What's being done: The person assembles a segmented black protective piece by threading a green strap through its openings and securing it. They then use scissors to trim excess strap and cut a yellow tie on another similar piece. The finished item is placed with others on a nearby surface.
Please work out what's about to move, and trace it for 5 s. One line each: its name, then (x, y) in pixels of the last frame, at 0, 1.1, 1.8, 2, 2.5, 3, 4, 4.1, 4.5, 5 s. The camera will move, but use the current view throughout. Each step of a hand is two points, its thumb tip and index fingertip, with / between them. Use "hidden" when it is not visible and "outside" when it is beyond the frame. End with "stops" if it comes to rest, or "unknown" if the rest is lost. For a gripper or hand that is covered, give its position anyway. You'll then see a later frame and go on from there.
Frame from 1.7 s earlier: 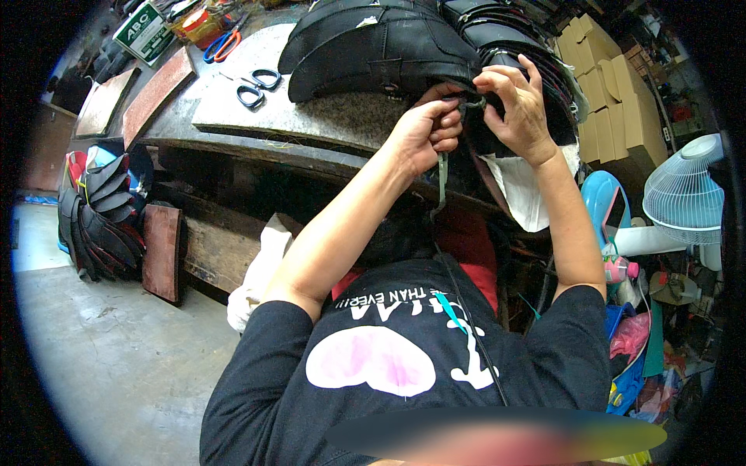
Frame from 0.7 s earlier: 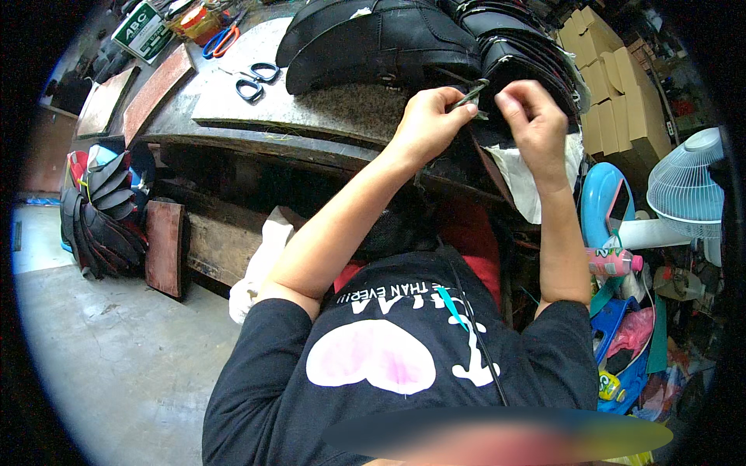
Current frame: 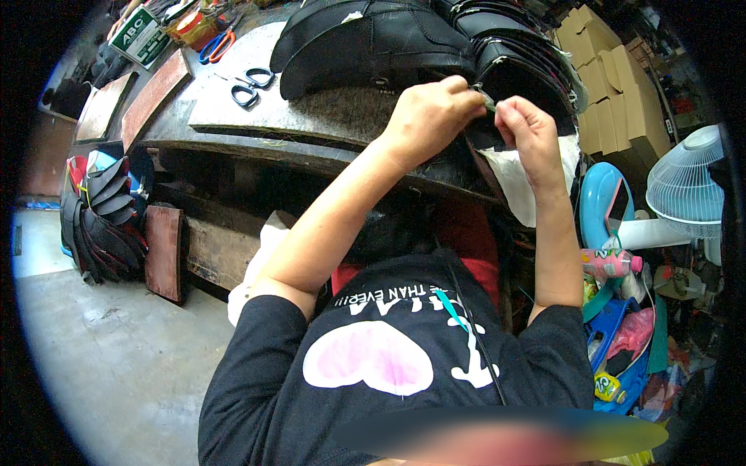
green strap: (487, 103) (481, 92) (450, 74) (444, 79) (455, 60) (456, 88) (447, 88) (441, 94) hidden hidden
dark blue-handled scissors: (246, 84) (246, 84) (246, 84) (246, 84) (246, 84) (246, 84) (246, 84) (246, 84) (242, 83) (298, 106)
left hand: (479, 109)/(483, 97) (470, 98)/(465, 91) (441, 91)/(437, 83) (426, 89)/(428, 90) (468, 78)/(461, 78) (461, 94)/(453, 85) (430, 110)/(428, 108) (428, 106)/(428, 105) (418, 102)/(427, 92) (411, 122)/(407, 111)
right hand: (503, 104)/(495, 118) (491, 99)/(490, 111) (537, 25)/(527, 60) (505, 68)/(504, 76) (489, 67)/(479, 52) (471, 87)/(469, 77) (482, 92)/(498, 94) (442, 65)/(464, 69) (251, 77)/(258, 75) (334, 152)/(314, 126)

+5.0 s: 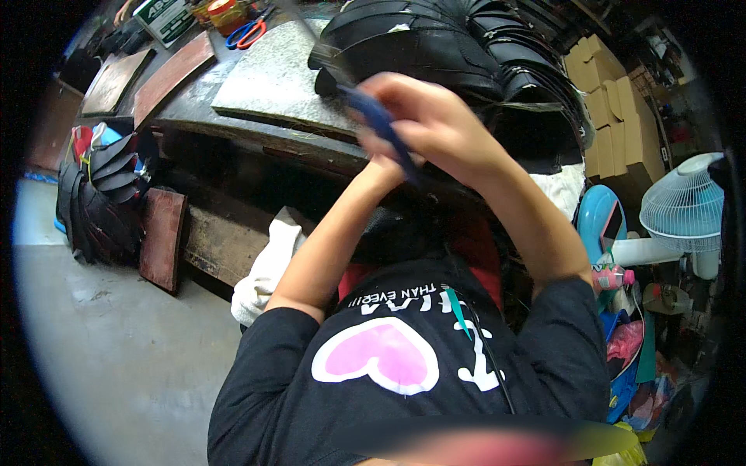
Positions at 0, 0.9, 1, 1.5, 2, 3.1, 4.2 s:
large bundle of black shoe uppers: (457, 56) (457, 56) (457, 56) (457, 56) (457, 56) (473, 52) (529, 62)
green strap: hidden (368, 72) (317, 17) hidden hidden hidden hidden
dark blue-handled scissors: (356, 99) (539, 185) (577, 155) outside (285, 59) (293, 55) (293, 55)
left hand: (438, 132)/(433, 122) (326, 123)/(329, 122) (270, 76)/(280, 70) outside (275, 72)/(261, 65) (399, 108)/(423, 106) (426, 36)/(459, 30)
right hand: (391, 147)/(368, 121) (566, 205)/(529, 211) (596, 171)/(563, 169) outside/(440, 13) (278, 31)/(281, 29) (485, 102)/(492, 90) (520, 63)/(536, 58)

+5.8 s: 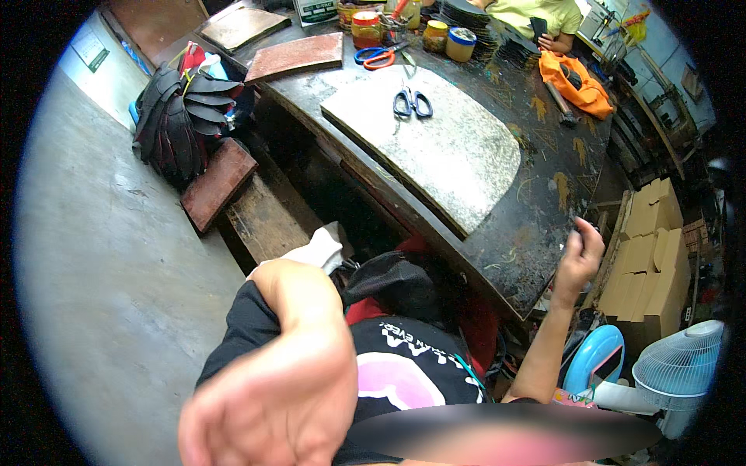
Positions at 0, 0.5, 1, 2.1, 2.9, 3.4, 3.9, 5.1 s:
dark blue-handled scissors: (410, 97) (410, 97) (375, 80) stops
black shoe upper bundle with yellow tie: (163, 142) (163, 142) (163, 142) (163, 142) (163, 142) (163, 142) (163, 142) (151, 127)
right hand: (571, 237)/(575, 225) (403, 138)/(409, 108) (363, 99)/(367, 79) (532, 194)/(544, 176) (484, 155)/(490, 137) (455, 190)/(466, 159) (454, 195)/(466, 162) (454, 197)/(468, 166)

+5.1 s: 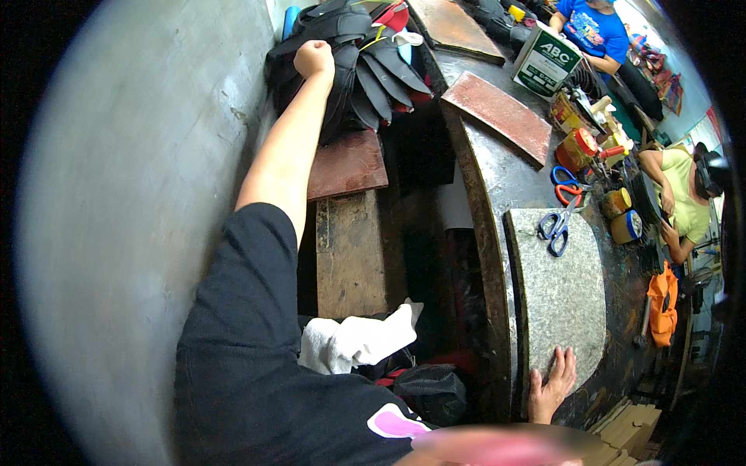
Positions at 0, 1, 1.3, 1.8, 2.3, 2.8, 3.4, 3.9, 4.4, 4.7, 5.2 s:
black shoe upper bundle with yellow tie: (309, 56) (309, 58) (311, 57) (310, 58) (305, 66) (292, 86) (286, 73) (330, 46) (291, 73) (306, 112) (306, 112)
left hand: (325, 44)/(326, 45) (308, 46)/(317, 50) (312, 62)/(319, 59) (293, 88)/(300, 86) (290, 99)/(295, 97) (280, 126)/(285, 125) (285, 102)/(293, 98) (350, 95)/(355, 98) (310, 110)/(310, 112) (407, 201)/(401, 181) (424, 402)/(459, 376)
right hand: (534, 370)/(561, 350) (535, 372)/(562, 351) (535, 372)/(562, 351) (535, 370)/(562, 349) (536, 368)/(562, 349) (537, 368)/(563, 348) (545, 384)/(552, 374) outside outside outside outside

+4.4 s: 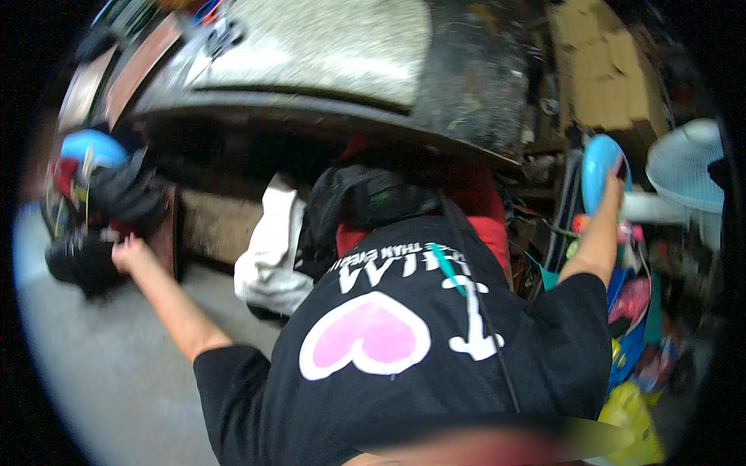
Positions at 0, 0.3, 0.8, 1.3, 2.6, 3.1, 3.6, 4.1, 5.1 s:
pink smartphone: (618, 167) (622, 167) (608, 127) (325, 162) (287, 203) (265, 245) (285, 257) hidden hidden
white towel: (270, 254) (270, 254) (270, 254) (281, 258) (189, 274) (189, 274) (189, 274) (177, 267) (231, 267)
black fabric bag: (290, 290) (290, 290) (290, 290) (290, 290) (290, 274) (276, 288) (277, 284) (284, 272) (326, 221)
left hand: (113, 242)/(118, 239) (168, 179)/(155, 181) (360, 214)/(340, 167) (289, 256)/(271, 234) (271, 245)/(264, 244) (222, 281)/(221, 273) (254, 250)/(251, 242) (218, 281)/(225, 281) (305, 294)/(289, 272)
right hand: (604, 163)/(614, 178) (611, 163)/(621, 181) (615, 161)/(616, 134) (378, 187)/(349, 133) (315, 186)/(294, 175) (284, 242)/(280, 219) (292, 261)/(284, 241) (280, 254)/(272, 240) (253, 226)/(250, 225)

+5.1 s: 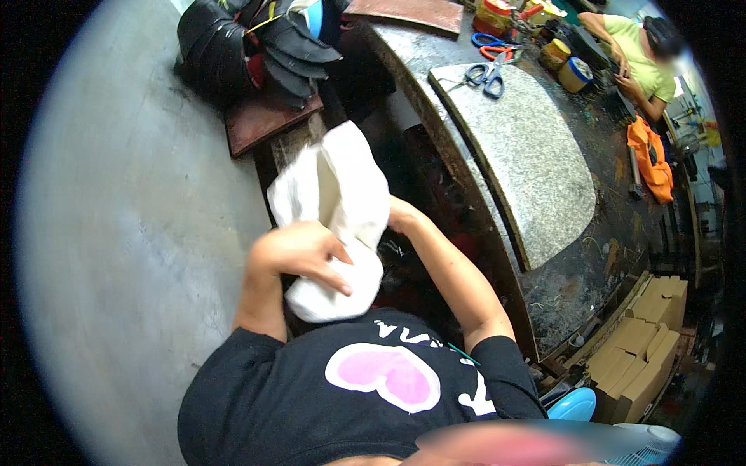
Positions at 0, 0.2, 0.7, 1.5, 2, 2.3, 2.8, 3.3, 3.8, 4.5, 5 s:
white towel: (332, 221) (337, 230) (312, 258) (319, 202) stops
black fabric bag: (390, 262) (370, 268) (365, 251) hidden hidden hidden hidden (272, 231) (272, 231) hidden hidden
black mesh cloth: (433, 277) (433, 277) (433, 277) (450, 298) (434, 288) (428, 263) (435, 266) (426, 254) (434, 273) (430, 255) (423, 252)
left hand: (338, 293)/(338, 265) (350, 284)/(332, 266) (375, 224)/(372, 213) (461, 278)/(446, 261) (455, 270)/(440, 257) (443, 238)/(431, 227) (457, 243)/(443, 229) (432, 213)/(427, 215) (432, 239)/(431, 237) (426, 216)/(421, 206) (420, 213)/(417, 214)
right hand: (348, 205)/(341, 200) (364, 186)/(370, 176) (349, 289)/(330, 259) (480, 346)/(484, 332) (474, 296)/(467, 289) (458, 282)/(453, 273) (467, 283)/(466, 276) (458, 286)/(457, 281) (461, 303)/(463, 295) (461, 286)/(478, 274) (493, 216)/(501, 196)

